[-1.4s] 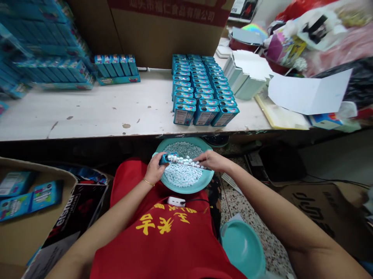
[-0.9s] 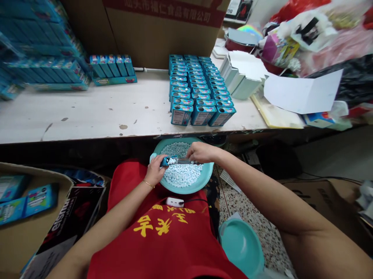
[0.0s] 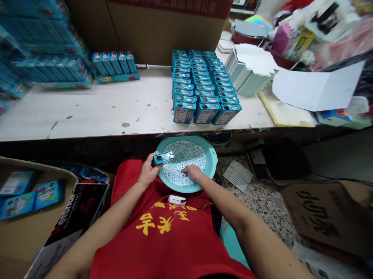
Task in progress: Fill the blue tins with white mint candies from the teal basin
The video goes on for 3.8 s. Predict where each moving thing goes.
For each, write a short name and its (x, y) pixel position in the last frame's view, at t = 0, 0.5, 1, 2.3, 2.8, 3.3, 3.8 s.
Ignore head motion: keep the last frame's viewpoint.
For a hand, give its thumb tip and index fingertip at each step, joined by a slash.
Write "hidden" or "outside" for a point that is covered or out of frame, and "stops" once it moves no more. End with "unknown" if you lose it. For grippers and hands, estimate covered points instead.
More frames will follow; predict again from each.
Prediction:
long metal scoop: (178, 170) (187, 161) (185, 159) (190, 160) (180, 173) (188, 161) (186, 160)
blue candy tin: (163, 157) (168, 158) (169, 159) (172, 160) (157, 159) (162, 157) (167, 156)
left hand: (163, 163)/(159, 154) (167, 164)/(166, 154) (168, 165)/(167, 156) (171, 165)/(170, 156) (154, 166)/(152, 157) (159, 163)/(156, 154) (163, 163)/(162, 153)
right hand: (187, 173)/(183, 173) (199, 168)/(192, 165) (200, 159)/(192, 164) (205, 166)/(198, 160) (188, 173)/(183, 172) (200, 163)/(191, 162) (199, 163)/(191, 162)

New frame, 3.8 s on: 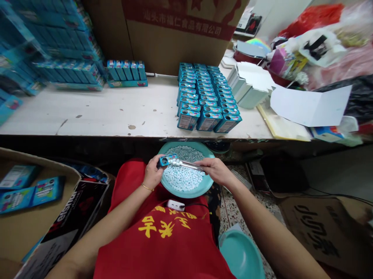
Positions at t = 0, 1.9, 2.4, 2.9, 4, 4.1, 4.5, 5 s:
long metal scoop: (188, 164) hidden hidden (182, 180) (188, 160) (186, 165) (179, 171) (192, 161)
blue candy tin: (167, 160) (190, 125) stops
blue candy tin: (48, 190) (26, 193) (24, 192) (22, 197) (135, 207) (134, 205) (151, 172) (173, 158)
left hand: (165, 166)/(165, 156) (62, 189)/(38, 187) (54, 189)/(41, 185) (57, 197)/(35, 187) (135, 223)/(143, 195) (134, 218)/(142, 199) (146, 178)/(148, 166) (171, 163)/(174, 154)

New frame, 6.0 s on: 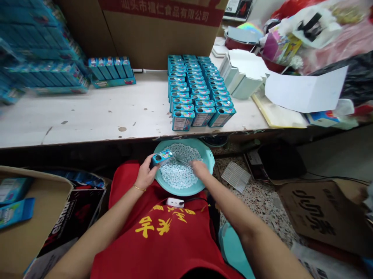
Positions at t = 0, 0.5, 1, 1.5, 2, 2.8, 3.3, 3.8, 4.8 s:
long metal scoop: (183, 162) (181, 168) (183, 160) (186, 161) (186, 162) (185, 165) (182, 161) (175, 173) (179, 163)
blue candy tin: (161, 158) (157, 157) (170, 160) (172, 160) (163, 158) (166, 160) (165, 162) (157, 160) (168, 162)
left hand: (159, 164)/(158, 155) (157, 164)/(154, 155) (167, 166)/(169, 156) (168, 165)/(170, 156) (160, 165)/(159, 155) (162, 166)/(163, 156) (163, 168)/(164, 157) (156, 167)/(154, 158) (162, 168)/(165, 158)
right hand: (194, 168)/(189, 166) (194, 173)/(189, 171) (195, 160)/(191, 164) (195, 161)/(193, 167) (196, 165)/(191, 163) (196, 169)/(189, 169) (196, 161)/(192, 166) (186, 176)/(182, 177) (190, 160)/(189, 167)

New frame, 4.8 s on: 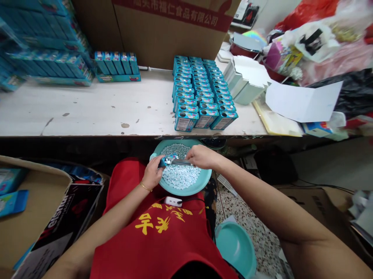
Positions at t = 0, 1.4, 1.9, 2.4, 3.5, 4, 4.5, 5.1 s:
long metal scoop: (181, 162) (197, 142) (188, 163) (180, 172) (189, 155) (190, 157) (193, 161) (187, 159)
blue candy tin: (168, 160) (165, 132) (154, 114) stops
blue candy tin: hidden hidden outside hidden (129, 223) (127, 196) (163, 161) (176, 162)
left hand: (163, 167)/(166, 157) (162, 137)/(161, 127) (110, 129)/(102, 117) unknown
right hand: (192, 160)/(191, 167) (213, 154)/(204, 146) (195, 171)/(192, 169) (188, 177)/(184, 178) (194, 165)/(192, 164) unknown

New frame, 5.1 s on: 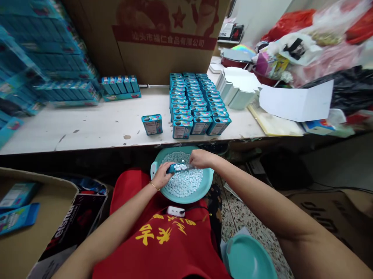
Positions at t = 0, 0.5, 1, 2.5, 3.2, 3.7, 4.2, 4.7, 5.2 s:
long metal scoop: (185, 165) (185, 166) hidden (177, 178) (182, 168) (186, 165) (178, 184) (186, 170) (181, 169)
blue candy tin: (174, 168) (160, 166) (159, 165) (163, 165) (164, 168) (165, 168) (160, 166) (164, 167) (168, 169)
left hand: (173, 173)/(176, 164) (160, 172)/(158, 163) (160, 171)/(156, 162) (160, 173)/(159, 163) (163, 173)/(164, 164) (162, 174)/(163, 165) (159, 172)/(157, 163) (162, 173)/(161, 164) (164, 175)/(166, 165)

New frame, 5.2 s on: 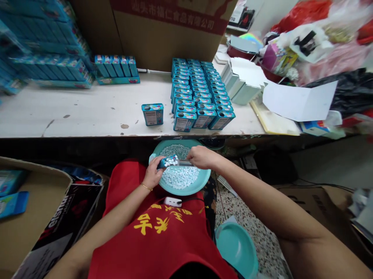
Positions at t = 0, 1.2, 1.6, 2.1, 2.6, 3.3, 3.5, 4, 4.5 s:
long metal scoop: (182, 163) (191, 164) (186, 169) (185, 170) (187, 172) (186, 172) (187, 171) (189, 171) (185, 160)
blue candy tin: (153, 114) (153, 114) (153, 114) (153, 114) (154, 108) (164, 92) stops
blue candy tin: (168, 162) (174, 160) (153, 142) (153, 122) (154, 121) (164, 103) stops
blue candy tin: hidden hidden hidden hidden hidden hidden (51, 217) (53, 209) (61, 204)
left hand: (164, 167)/(166, 158) (164, 165)/(171, 156) (151, 148)/(149, 138) (149, 126)/(148, 115) (152, 127)/(150, 103) (139, 110)/(126, 89) (34, 158)/(13, 155) (75, 208)/(72, 199) (83, 202)/(80, 187)
right hand: (195, 161)/(192, 167) (200, 167)/(196, 167) (192, 169)/(193, 170) (195, 173)/(191, 174) (197, 176)/(192, 173) (198, 177)/(191, 173) (196, 173)/(193, 172) (193, 176)/(194, 173) (195, 167)/(192, 165)

